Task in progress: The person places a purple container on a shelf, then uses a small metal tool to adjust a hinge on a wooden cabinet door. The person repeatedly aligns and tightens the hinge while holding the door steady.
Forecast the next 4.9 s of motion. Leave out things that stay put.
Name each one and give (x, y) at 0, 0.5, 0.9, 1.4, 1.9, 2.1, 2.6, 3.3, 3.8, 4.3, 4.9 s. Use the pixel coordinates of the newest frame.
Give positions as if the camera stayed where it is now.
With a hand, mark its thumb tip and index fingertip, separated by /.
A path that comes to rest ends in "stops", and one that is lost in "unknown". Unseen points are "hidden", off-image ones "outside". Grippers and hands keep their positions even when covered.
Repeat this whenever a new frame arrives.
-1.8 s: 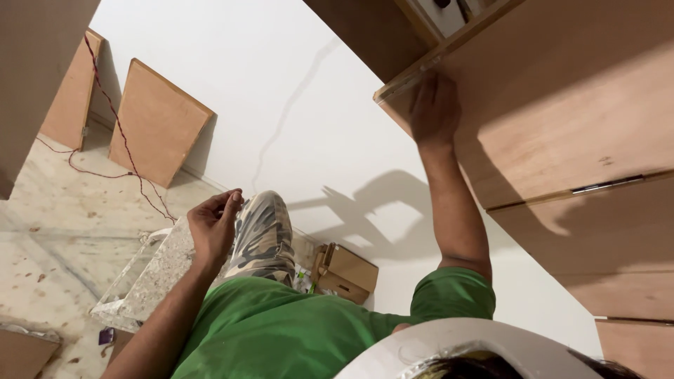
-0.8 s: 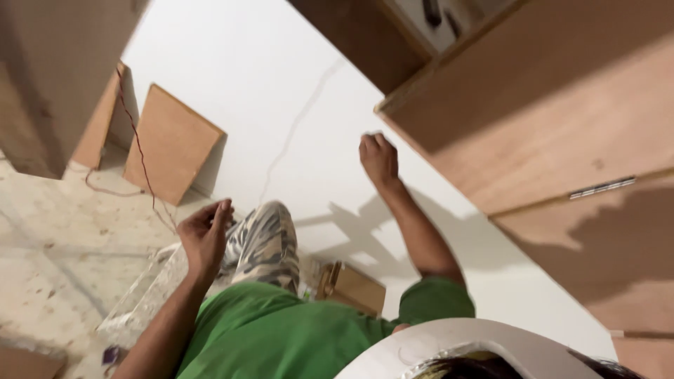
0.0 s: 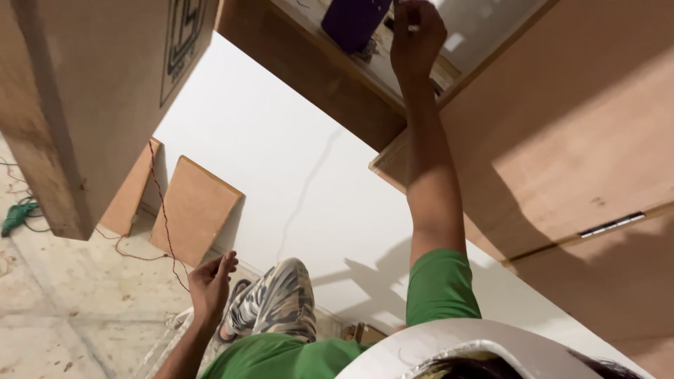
left hand: (229, 255)/(233, 255) (191, 261)/(196, 261) (225, 249)/(227, 249) (261, 248)/(260, 247) (239, 254)/(239, 252) (236, 255)/(236, 253) (232, 254)/(233, 253) (225, 255)/(227, 253) (227, 255)/(228, 254) stops
right hand: (403, 3)/(397, 12) outside/(394, 1) (401, 61)/(402, 63) (382, 170)/(382, 169) (379, 170)/(381, 168) (378, 169)/(380, 166) (381, 167)/(383, 165) (380, 162)/(380, 167) (375, 160)/(377, 165) (378, 164)/(379, 166) (381, 164)/(381, 169)

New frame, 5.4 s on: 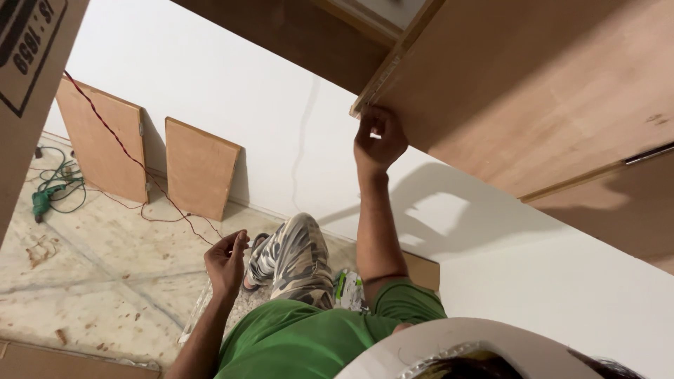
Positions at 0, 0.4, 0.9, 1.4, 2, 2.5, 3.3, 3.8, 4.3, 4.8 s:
wooden cabinet door: (529, 82) (529, 82) (529, 82) (529, 82) (529, 82) (529, 82) (559, 73) (609, 92) (604, 88) (591, 73)
left hand: (242, 235)/(244, 233) (238, 238)/(239, 235) (237, 242)/(238, 239) (237, 245)/(238, 242) (238, 244)/(239, 241) (234, 243)/(236, 240) (298, 186)/(289, 174) (376, 112)/(372, 103) (348, 109)/(352, 109) (347, 106)/(344, 100)
right hand: (367, 109)/(369, 112) (361, 107)/(365, 109) (376, 106)/(378, 108) (369, 101)/(372, 102) (367, 99)/(369, 101) (366, 103)/(373, 111) (487, 97)/(473, 112) (509, 82)/(504, 107) (508, 83)/(502, 101) (501, 78)/(495, 95)

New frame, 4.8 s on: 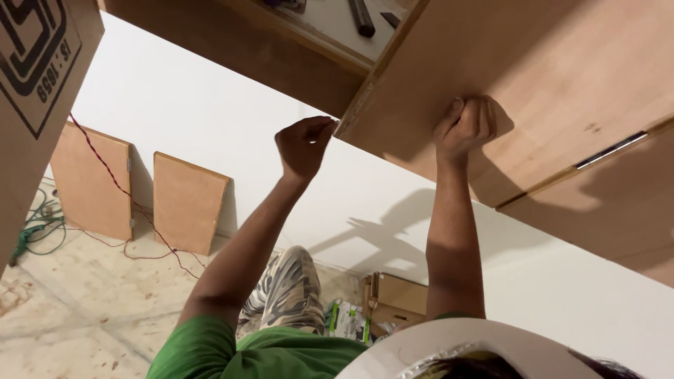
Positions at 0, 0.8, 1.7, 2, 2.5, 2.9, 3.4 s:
wooden cabinet door: (511, 86) (517, 86) (520, 92) (521, 91) (527, 84) (525, 81) (510, 88)
left hand: (331, 124)/(327, 118) (356, 112)/(354, 108) (355, 108)/(347, 101) (351, 108)/(351, 100) (350, 109)/(350, 101) (360, 107)/(348, 106) (340, 141)/(336, 123)

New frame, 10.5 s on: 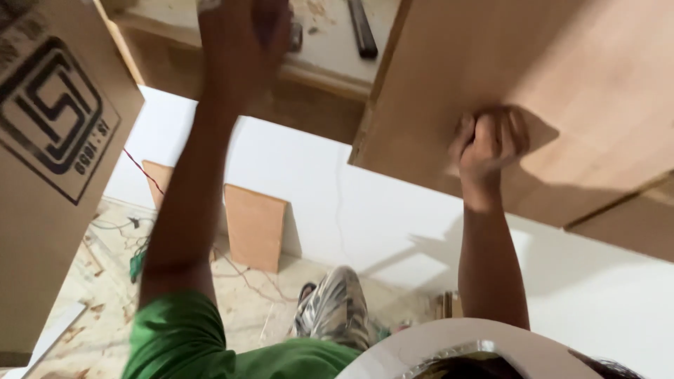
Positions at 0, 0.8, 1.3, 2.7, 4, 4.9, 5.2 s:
wooden cabinet door: (532, 95) (499, 120) (498, 116) (501, 102) (492, 99) stops
left hand: (296, 40)/(285, 37) (346, 164)/(336, 167) (352, 163)/(345, 157) (351, 157)/(342, 143) (348, 155)/(339, 145) (343, 156)/(333, 146) (342, 155)/(333, 146)
right hand: (470, 110)/(481, 131) (475, 114)/(484, 135) (474, 114)/(483, 137) (464, 111)/(476, 134) (455, 111)/(469, 134) stops

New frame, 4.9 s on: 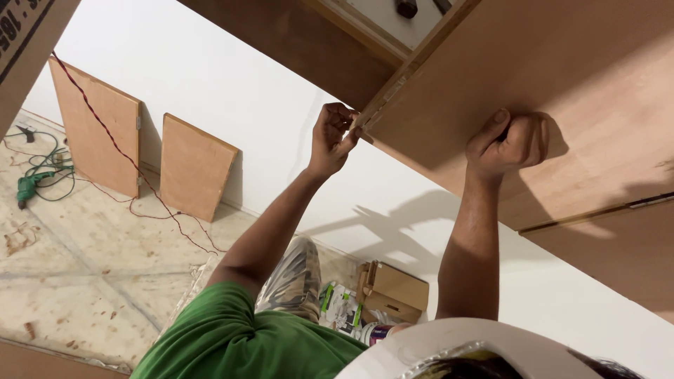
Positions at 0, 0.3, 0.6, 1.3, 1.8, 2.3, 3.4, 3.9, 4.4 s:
wooden cabinet door: (542, 105) (544, 106) (547, 100) (545, 102) (562, 92) (585, 80) (589, 101) (588, 107) (586, 107)

